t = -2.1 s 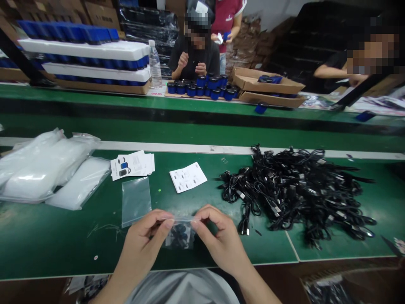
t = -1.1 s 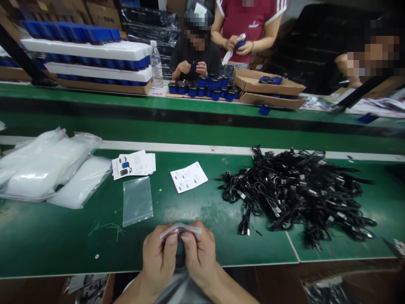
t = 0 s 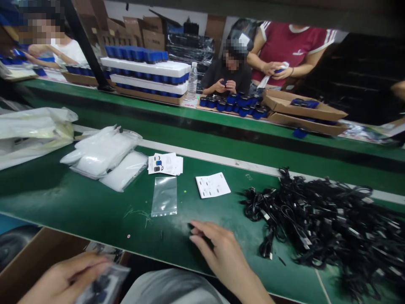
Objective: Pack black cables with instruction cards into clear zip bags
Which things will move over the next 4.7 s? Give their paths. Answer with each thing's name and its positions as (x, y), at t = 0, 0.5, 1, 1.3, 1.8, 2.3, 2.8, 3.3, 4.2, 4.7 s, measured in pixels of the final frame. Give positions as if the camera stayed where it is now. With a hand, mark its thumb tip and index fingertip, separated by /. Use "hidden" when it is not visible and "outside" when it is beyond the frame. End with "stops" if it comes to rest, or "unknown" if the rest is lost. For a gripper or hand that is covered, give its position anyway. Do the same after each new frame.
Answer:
clear zip bag: (165, 196) (165, 196) (174, 198) (180, 210) (181, 214) (180, 222) (181, 223) (182, 220) (179, 200) (169, 189)
white instruction card: (213, 185) (213, 185) (213, 185) (213, 185) (213, 185) (213, 185) (213, 185) (212, 184) (190, 220) (185, 223)
right hand: (193, 238)/(187, 224) (185, 238)/(176, 233) (191, 232)/(183, 229) (195, 226)/(187, 224) (201, 232)/(190, 230) (206, 231)/(198, 237) (208, 224)/(205, 237) (203, 198)/(199, 184) (208, 227)/(205, 233) (193, 229)/(199, 213)

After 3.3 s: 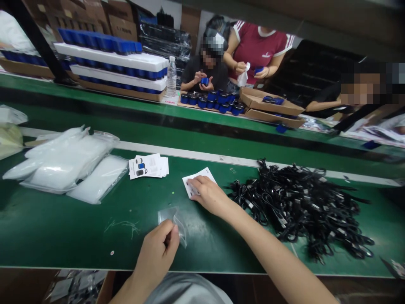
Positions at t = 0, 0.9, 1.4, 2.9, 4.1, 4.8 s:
clear zip bag: (173, 224) (167, 203) (156, 194) (187, 209) (186, 210) (183, 214)
white instruction card: (199, 182) (182, 222) (176, 227) (194, 222) (190, 208) (186, 211)
left hand: (177, 226)/(171, 244) (163, 202)/(169, 207) (154, 202)/(155, 213) (194, 230)/(195, 239) (199, 221)/(200, 229) (195, 222)/(199, 227)
right hand: (192, 197)/(187, 183) (200, 227)/(197, 233) (184, 231)/(190, 214) (207, 243)/(206, 257) (218, 240)/(209, 247) (213, 240)/(199, 233)

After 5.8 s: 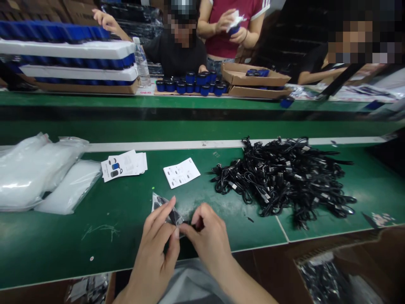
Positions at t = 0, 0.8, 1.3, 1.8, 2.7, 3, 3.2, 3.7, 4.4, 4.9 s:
clear zip bag: (166, 211) (167, 221) (167, 225) (168, 218) (174, 232) (175, 231) (172, 232) (173, 231) (173, 243) (152, 271)
white instruction card: (163, 209) (159, 219) (158, 223) (161, 217) hidden hidden hidden hidden hidden hidden
coiled black cable: (170, 214) (168, 218) (170, 224) (161, 221) (174, 235) (175, 234) (172, 236) (173, 240) (174, 246) (151, 274)
left hand: (174, 233)/(178, 243) (158, 211)/(152, 200) (165, 225)/(152, 206) (164, 217)/(148, 221) (159, 219)/(162, 225) (163, 220)/(166, 225) (163, 219)/(164, 227) (166, 222)/(173, 224) (167, 223)/(168, 231) (143, 249)/(149, 260)
right hand: (183, 224)/(186, 220) (187, 223)/(184, 215) (184, 227)/(184, 236) (187, 215)/(188, 208) (188, 218)/(187, 229) (187, 216)/(186, 226) (182, 219)/(180, 225) (174, 222)/(177, 227) (179, 223)/(176, 231) (166, 246)/(164, 249)

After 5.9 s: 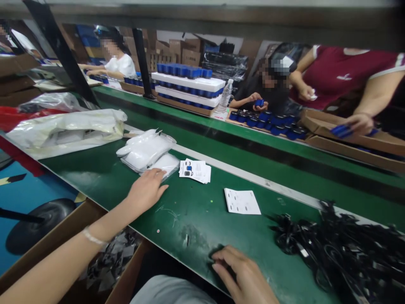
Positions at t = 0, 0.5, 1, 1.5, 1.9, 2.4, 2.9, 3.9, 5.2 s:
clear outer wrapper of zip bag pack: (163, 166) (158, 165) (168, 212) (175, 217) (175, 213) (178, 220) (185, 227) (187, 235) (162, 193)
stack of clear zip bags: hidden hidden (168, 210) (174, 215) (176, 212) (178, 219) (186, 226) (188, 235) (246, 238)
left hand: (166, 185)/(165, 175) (155, 175)/(159, 167) (171, 228)/(175, 213) (178, 209)/(173, 222) (182, 218)/(185, 222) (160, 200)/(155, 189) (193, 235)/(183, 230) (200, 255)/(211, 258) (143, 179)/(145, 182)
right hand: (216, 263)/(210, 264) (197, 230)/(193, 236) (184, 197)/(188, 212) (194, 210)/(192, 222) (192, 219)/(189, 227) (198, 224)/(191, 235) (201, 225)/(203, 242) (197, 251)/(192, 242) (252, 234)/(247, 232)

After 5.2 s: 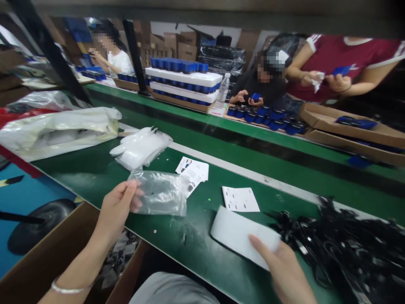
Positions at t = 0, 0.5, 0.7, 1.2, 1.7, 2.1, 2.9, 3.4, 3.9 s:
stack of clear zip bags: (244, 237) (240, 238) (239, 238) (232, 241) (234, 237) (238, 236) (242, 236) (239, 228) (239, 228)
clear zip bag: hidden hidden hidden hidden hidden hidden (226, 226) (224, 234) (226, 249)
left hand: (137, 181)/(139, 183) (110, 130)/(104, 125) unknown

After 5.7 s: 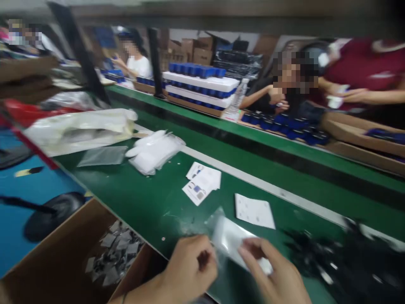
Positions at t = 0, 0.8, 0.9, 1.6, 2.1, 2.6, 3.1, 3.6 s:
clear zip bag: (214, 230) (208, 225) (208, 225) (222, 206) (214, 200) (214, 198) (215, 195) (216, 200)
white instruction card: (254, 211) (253, 208) (252, 207) (241, 235) (221, 240) (229, 240) (233, 241) (237, 247)
left hand: (208, 258)/(210, 267) (201, 245)/(197, 256) (204, 245)/(199, 257) (222, 214)/(223, 216) (213, 204)/(213, 218) unknown
right hand: (246, 239)/(248, 234) (252, 220)/(238, 212) (251, 219)/(238, 212) (263, 270)/(255, 262) (234, 266)/(230, 258) (236, 260)/(244, 245) (233, 248)/(222, 250) (229, 251)/(224, 260)

